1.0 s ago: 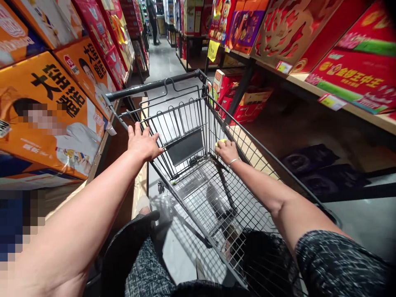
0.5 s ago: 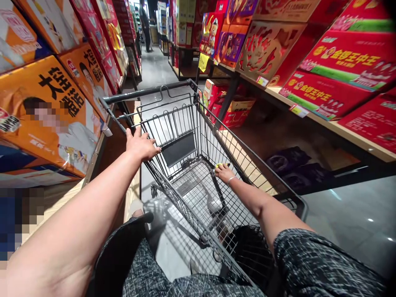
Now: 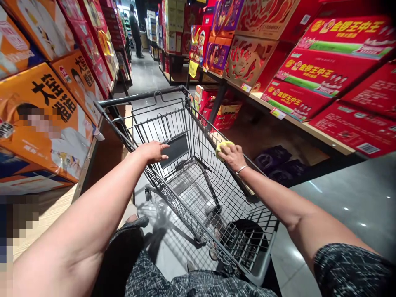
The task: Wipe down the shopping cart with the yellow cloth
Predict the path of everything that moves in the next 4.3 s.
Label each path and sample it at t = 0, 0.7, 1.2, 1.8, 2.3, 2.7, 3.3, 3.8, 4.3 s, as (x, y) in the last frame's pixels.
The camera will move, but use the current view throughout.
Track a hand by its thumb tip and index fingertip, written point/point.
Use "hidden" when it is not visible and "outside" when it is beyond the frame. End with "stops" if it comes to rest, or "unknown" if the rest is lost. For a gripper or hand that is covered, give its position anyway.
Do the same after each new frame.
yellow cloth: (224, 147) (243, 145) (238, 170) (233, 171) (214, 163) (195, 160) (174, 181) (187, 176) (208, 169)
black wire shopping cart: (197, 177) (199, 176) (196, 177) (198, 176) (197, 176) (195, 170) (195, 169) (199, 169) (196, 161)
left hand: (167, 157)/(168, 145) (165, 149)/(161, 142) (162, 148)/(149, 130) (163, 141)/(150, 120) (166, 146)/(148, 129) (160, 145)/(149, 131) (157, 147)/(149, 131) (168, 137)/(153, 125) (162, 131)/(159, 127)
right hand: (223, 157)/(218, 155) (239, 156)/(234, 154) (234, 182)/(236, 185) (226, 180)/(229, 183) (219, 165)/(213, 166) (199, 164)/(195, 159) (179, 185)/(173, 185) (187, 182)/(182, 180) (207, 176)/(202, 175)

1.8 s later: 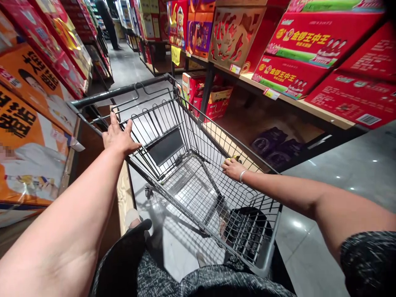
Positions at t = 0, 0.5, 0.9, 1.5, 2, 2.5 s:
yellow cloth: (230, 162) (209, 156) (190, 155) (171, 180) (184, 173) (205, 162)
black wire shopping cart: (193, 173) (192, 173) (190, 167) (189, 166) (194, 165) (189, 158)
left hand: (149, 142)/(130, 120) (152, 147)/(130, 130) (146, 146)/(132, 132) (144, 149)/(132, 132) (153, 137)/(136, 125) (146, 130)/(143, 126)
right hand: (224, 172)/(227, 174) (214, 158)/(208, 159) (194, 159)/(190, 154) (177, 183)/(170, 184) (184, 179)/(180, 178) (204, 170)/(199, 169)

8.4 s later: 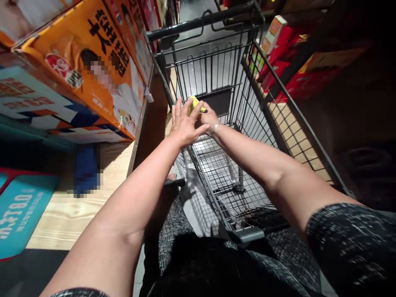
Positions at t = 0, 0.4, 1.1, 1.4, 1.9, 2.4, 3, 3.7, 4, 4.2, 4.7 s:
yellow cloth: hidden (189, 146) (191, 138) (205, 180) (185, 129) (178, 114) (229, 129) (312, 113) (212, 174) (242, 223) (242, 214)
black wire shopping cart: (228, 140) (226, 139) (230, 139) (229, 140) (219, 130) (215, 128) (273, 142) (338, 166) (383, 195) (395, 213) (385, 210)
left hand: (210, 126)/(203, 104) (195, 118)/(185, 97) (243, 255)/(235, 226) (239, 245)/(222, 227) (217, 228)/(220, 213) (219, 231)/(221, 207) (262, 189)/(267, 179) (191, 152)/(200, 139) (199, 180)/(202, 143) (213, 201)/(214, 160) (219, 196)/(221, 169)

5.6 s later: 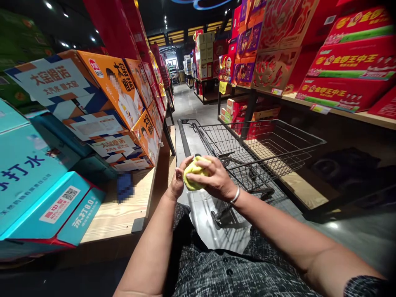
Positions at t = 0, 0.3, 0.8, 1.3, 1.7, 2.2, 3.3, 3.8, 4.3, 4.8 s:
yellow cloth: (195, 174) (205, 174) (201, 169) (224, 166) (180, 176) (217, 176) (198, 167) (212, 192) (186, 173) (194, 168)
black wire shopping cart: (247, 158) (248, 160) (240, 165) (235, 163) (235, 164) (231, 163) (226, 162) (219, 164) stops
left hand: (176, 168)/(194, 157) (178, 170)/(194, 159) (182, 167)/(193, 157) (180, 167)/(184, 160) (177, 164)/(179, 156) (174, 165)/(177, 170) (176, 166)/(179, 162) (174, 162)/(174, 164) (171, 159)/(170, 164) (175, 163)/(181, 160)
right hand: (196, 180)/(191, 177) (204, 182)/(201, 183) (198, 174)/(195, 167) (222, 170)/(219, 165) (180, 183)/(176, 176) (218, 181)/(215, 178) (201, 173)/(194, 166) (215, 197)/(209, 198) (189, 182)/(180, 179) (196, 179)/(188, 176)

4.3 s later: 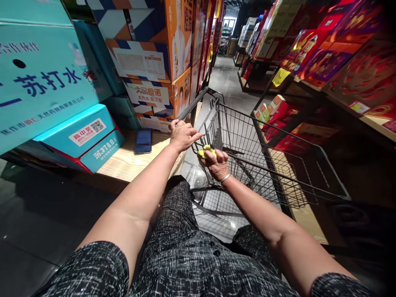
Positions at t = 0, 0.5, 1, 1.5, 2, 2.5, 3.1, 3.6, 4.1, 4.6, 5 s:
yellow cloth: (206, 153) (217, 152) (227, 183) (213, 148) (261, 164) (234, 187) (248, 167) (238, 190) (245, 158) (321, 187) (248, 162)
black wire shopping cart: (254, 161) (252, 158) (250, 156) (249, 153) (248, 153) (250, 154) (252, 155) stops
left hand: (201, 133)/(197, 137) (203, 139)/(209, 138) (208, 146)/(203, 147) (207, 145)/(202, 146) (210, 146)/(213, 149) (213, 156)/(210, 149) (217, 158)/(216, 148) (224, 160)/(226, 151) stops
right hand: (206, 163)/(198, 157) (214, 163)/(208, 157) (225, 188)/(222, 189) (216, 152)/(211, 145) (260, 169)/(255, 162) (233, 194)/(228, 192) (244, 175)/(240, 168) (238, 195)/(233, 193) (251, 165)/(246, 154) (323, 192)/(322, 184) (250, 166)/(246, 157)

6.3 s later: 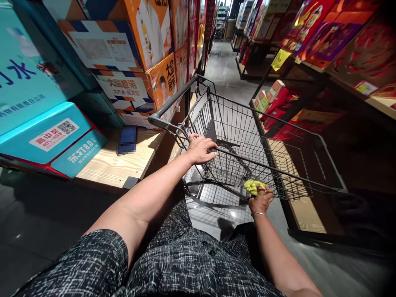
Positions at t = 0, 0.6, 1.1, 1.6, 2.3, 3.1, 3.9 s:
yellow cloth: (254, 186) (283, 165) (279, 160) (316, 172) (284, 164) (296, 191) (309, 208)
black wire shopping cart: (246, 148) (244, 140) (244, 139) (245, 137) (241, 135) (249, 146) (256, 148)
left hand: (217, 153)/(217, 150) (218, 141)/(217, 142) (222, 137)/(218, 137) (225, 134)/(220, 134) (248, 150)/(246, 145) (248, 167)/(249, 162) (256, 158)/(251, 157)
right hand: (254, 195)/(255, 185) (280, 173)/(280, 163) (277, 171)/(273, 158) (320, 180)/(318, 173) (279, 176)/(283, 160) (291, 197)/(298, 189) (303, 209)/(322, 209)

